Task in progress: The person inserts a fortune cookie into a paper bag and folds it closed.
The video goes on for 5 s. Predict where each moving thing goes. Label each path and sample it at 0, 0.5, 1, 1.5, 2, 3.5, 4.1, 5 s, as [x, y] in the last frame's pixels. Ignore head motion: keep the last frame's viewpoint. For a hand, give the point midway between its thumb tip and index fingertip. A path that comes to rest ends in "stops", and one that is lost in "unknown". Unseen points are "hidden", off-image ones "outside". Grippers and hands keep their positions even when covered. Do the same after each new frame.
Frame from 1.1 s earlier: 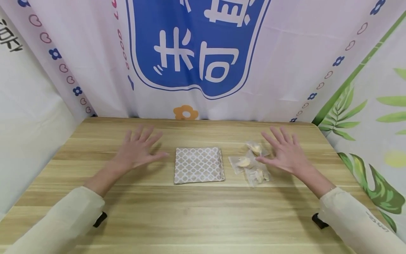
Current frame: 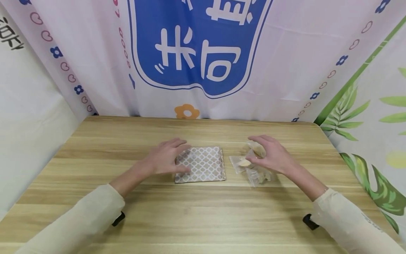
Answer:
left hand: [186, 158] [189, 164] [189, 164] [187, 164] [185, 165] [194, 163] [195, 165] [196, 167]
right hand: [242, 147] [230, 151] [218, 155] [211, 158] stops

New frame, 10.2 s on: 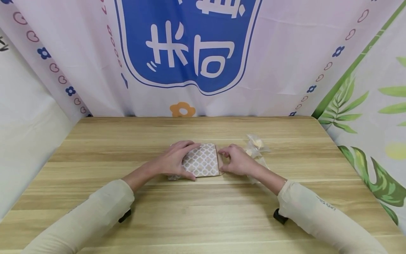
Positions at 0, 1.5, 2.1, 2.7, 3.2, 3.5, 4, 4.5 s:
right hand: [214, 161] [213, 162] [213, 161] [218, 155] [228, 147] [237, 141] [250, 136] [253, 141]

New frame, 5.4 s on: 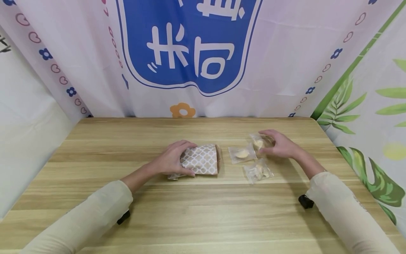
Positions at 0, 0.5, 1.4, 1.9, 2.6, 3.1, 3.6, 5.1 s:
wrapped fortune cookie: [259, 144] [259, 145] [260, 145] [259, 144] [261, 144] [262, 143] [257, 139] [236, 153]
right hand: [253, 140] [254, 143] [255, 145] [254, 143] [253, 144] [254, 143] [251, 138] [229, 151]

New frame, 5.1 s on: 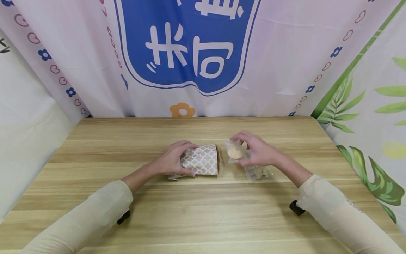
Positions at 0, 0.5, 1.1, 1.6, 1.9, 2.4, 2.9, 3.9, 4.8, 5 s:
wrapped fortune cookie: [235, 152] [228, 153] [226, 157] [228, 159] [227, 160] [225, 159] stops
right hand: [228, 151] [223, 153] [221, 156] [222, 159] [221, 159] [220, 159] [219, 159] [221, 157] stops

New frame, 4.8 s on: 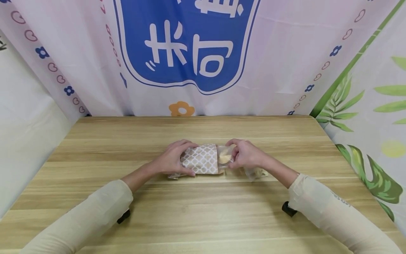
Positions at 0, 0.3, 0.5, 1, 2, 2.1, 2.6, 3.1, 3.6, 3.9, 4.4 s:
right hand: [222, 156] [220, 155] [220, 154] [220, 154] [219, 152] [219, 153] [216, 152] [214, 155] [214, 157] [220, 152] [230, 144]

